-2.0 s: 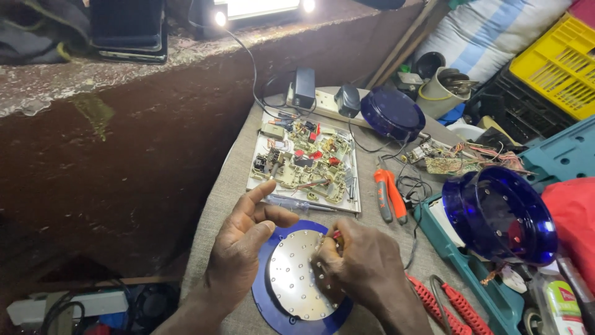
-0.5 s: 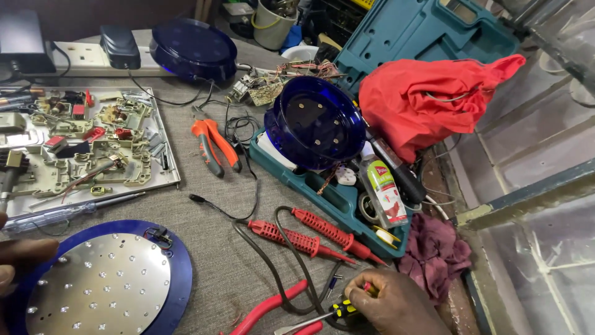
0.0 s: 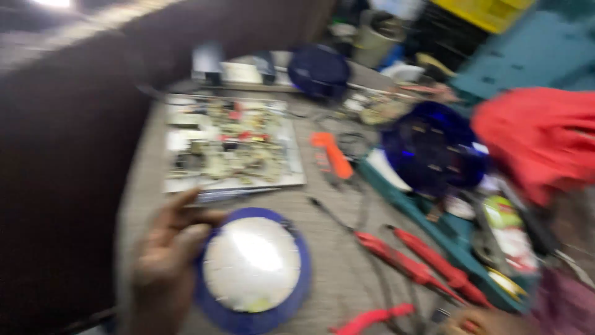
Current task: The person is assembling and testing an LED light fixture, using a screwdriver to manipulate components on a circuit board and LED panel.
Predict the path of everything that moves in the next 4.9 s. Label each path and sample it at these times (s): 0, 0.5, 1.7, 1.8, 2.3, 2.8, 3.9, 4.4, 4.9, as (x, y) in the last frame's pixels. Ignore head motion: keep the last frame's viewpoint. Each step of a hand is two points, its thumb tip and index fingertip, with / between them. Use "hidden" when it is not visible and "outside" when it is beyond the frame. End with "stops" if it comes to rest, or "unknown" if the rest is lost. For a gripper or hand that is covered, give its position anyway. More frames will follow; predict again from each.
small yellow screwdriver with red cap: hidden hidden hidden hidden hidden hidden (237, 250) (225, 253) (216, 256)
left hand: (204, 230)/(198, 191) (172, 245)/(176, 200) (146, 260)/(149, 221) (144, 260)/(148, 221) (141, 263)/(146, 219) (142, 263)/(148, 225) (204, 270)/(205, 268) (201, 282)/(196, 254) (197, 285)/(195, 270)

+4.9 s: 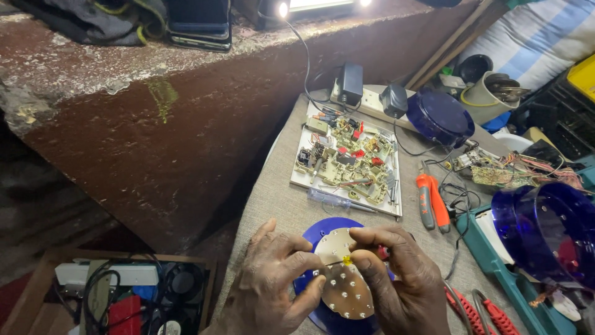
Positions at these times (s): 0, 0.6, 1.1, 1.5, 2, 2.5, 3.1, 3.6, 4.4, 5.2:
small yellow screwdriver with red cap: (355, 259) (355, 258) (353, 258) (353, 259) (359, 249) (352, 252) (356, 252) (363, 251) (357, 250) (352, 247)
left hand: (322, 278)/(324, 264) (321, 279)/(326, 262) (321, 279)/(327, 260) (324, 269)/(323, 266) (325, 266)/(323, 263) (324, 266)/(322, 265) (313, 268)/(324, 262) (308, 270)/(324, 264) stops
right hand: (359, 256)/(355, 232) (360, 256)/(354, 233) (356, 255)/(351, 232) (354, 256)/(351, 234) (356, 259)/(363, 207) (340, 261)/(356, 226) (351, 262)/(359, 232) (359, 258)/(370, 228) (350, 261)/(362, 231) (338, 258)/(364, 223)

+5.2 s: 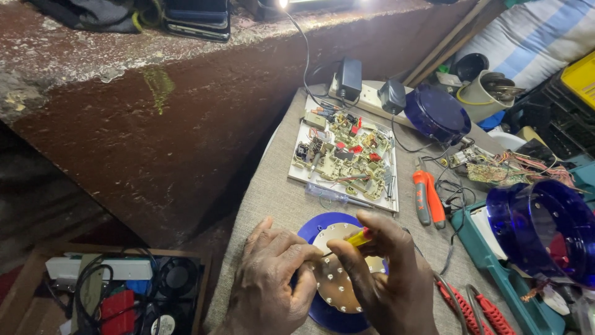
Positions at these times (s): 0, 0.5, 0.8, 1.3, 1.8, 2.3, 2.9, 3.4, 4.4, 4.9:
round LED panel on blue base: (339, 271) (339, 271) (339, 271) (339, 271) (339, 271) (339, 271) (339, 271) (339, 271) (353, 270) (353, 269)
small yellow screwdriver with red cap: (351, 242) (349, 243) (353, 244) (352, 244) (354, 249) (356, 245) (393, 246) (395, 244) (416, 321) (410, 315)
left hand: (307, 268)/(321, 258) (304, 268)/(322, 254) (303, 270)/(320, 257) (302, 271)/(320, 259) (301, 272)/(320, 259) (292, 267)/(308, 252) (308, 263)/(316, 235) (317, 262)/(319, 234) (316, 270)/(323, 248) (319, 271)/(324, 246)
right hand: (336, 253)/(363, 218) (355, 252)/(359, 213) (343, 253)/(362, 224) (348, 256)/(356, 227) (336, 256)/(355, 233) (339, 252)/(369, 221) (399, 230)/(424, 218) (400, 228)/(424, 216) (408, 284)/(394, 263) (402, 283)/(387, 264)

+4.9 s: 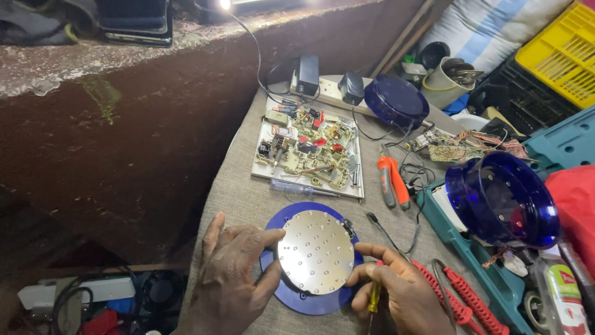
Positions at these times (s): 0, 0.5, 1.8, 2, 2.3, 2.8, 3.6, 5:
round LED panel on blue base: (313, 258) (319, 254) (349, 237) (355, 234) (360, 228) (368, 228) (379, 232) (375, 241)
small yellow screwdriver with red cap: (375, 296) (384, 268) (426, 294) (431, 288) (437, 280) (443, 277) (448, 277) (475, 293)
left hand: (279, 264)/(281, 238) (288, 260)/(290, 242) (295, 247)/(304, 217) (303, 246)/(310, 217) (316, 241)/(317, 214) (331, 246)/(335, 211) (348, 249)/(358, 216) (348, 255)/(362, 231)
right hand: (365, 266)/(352, 250) (370, 262)/(358, 246) (389, 274)/(397, 257) (394, 268)/(402, 254) (400, 257)/(406, 249) (409, 252)/(411, 245) (418, 254)/(418, 242) (457, 290)/(468, 250)

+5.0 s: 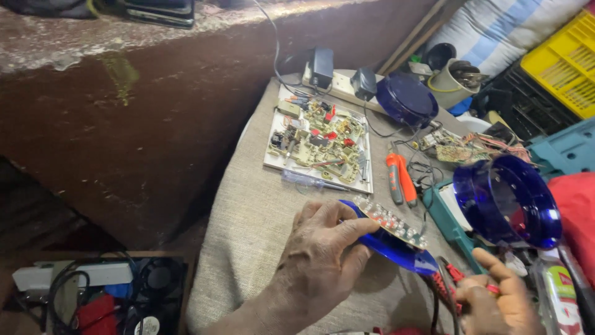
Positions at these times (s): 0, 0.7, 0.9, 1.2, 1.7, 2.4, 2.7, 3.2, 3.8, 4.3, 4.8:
round LED panel on blue base: (390, 235) (406, 237) (404, 239) (396, 235) (385, 229) (382, 230) (384, 232) (389, 240) (383, 250) stops
small yellow screwdriver with red cap: (482, 290) (501, 297) (485, 309) (459, 274) (442, 259) (440, 259) (445, 266) (457, 287) (468, 324) (432, 308) (411, 324)
left hand: (364, 247)/(379, 225) (379, 247)/(391, 224) (382, 248)/(393, 225) (380, 249)/(391, 225) (372, 241)/(373, 226) (370, 241)/(364, 234) (372, 248)/(370, 239) (392, 263)/(386, 265) (366, 276)/(360, 283) (357, 277)/(358, 278) (359, 280)/(346, 273)
right hand: (464, 287)/(475, 249) (523, 291)/(539, 275) (490, 271)/(498, 263) (422, 252)/(423, 240) (406, 242)/(405, 239) (406, 242)/(407, 241) (411, 247)/(411, 245) (426, 261)/(429, 254) (472, 300)/(468, 274) (438, 321)/(437, 296) (408, 328)/(422, 326)

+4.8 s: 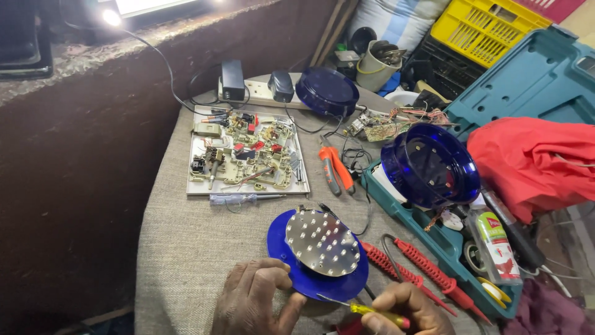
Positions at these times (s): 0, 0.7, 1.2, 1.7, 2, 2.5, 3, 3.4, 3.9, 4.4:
round LED panel on blue base: (319, 252) (321, 249) (322, 243) (323, 234) (323, 229) (322, 227) (327, 227) (322, 228) (319, 247) (312, 254)
small yellow screwdriver with red cap: (367, 312) (364, 298) (368, 288) (374, 269) (371, 255) (371, 251) (370, 252) (367, 255) (361, 294) (339, 316)
left hand: (301, 289)/(284, 287) (308, 284)/(299, 265) (312, 279)/(300, 252) (316, 261)/(304, 225) (316, 249)/(303, 217) (313, 245)/(301, 213) (314, 245)/(301, 212) (311, 253)/(306, 222) (299, 284)/(299, 248) (273, 290)/(287, 264)
right hand: (365, 317)/(376, 310) (358, 300)/(356, 284) (362, 288)/(359, 273) (368, 269)/(361, 257) (362, 253)/(355, 242) (363, 250)/(355, 242) (362, 249)/(353, 241) (358, 255)/(351, 243) (346, 287)/(342, 276) (326, 309)/(322, 289)

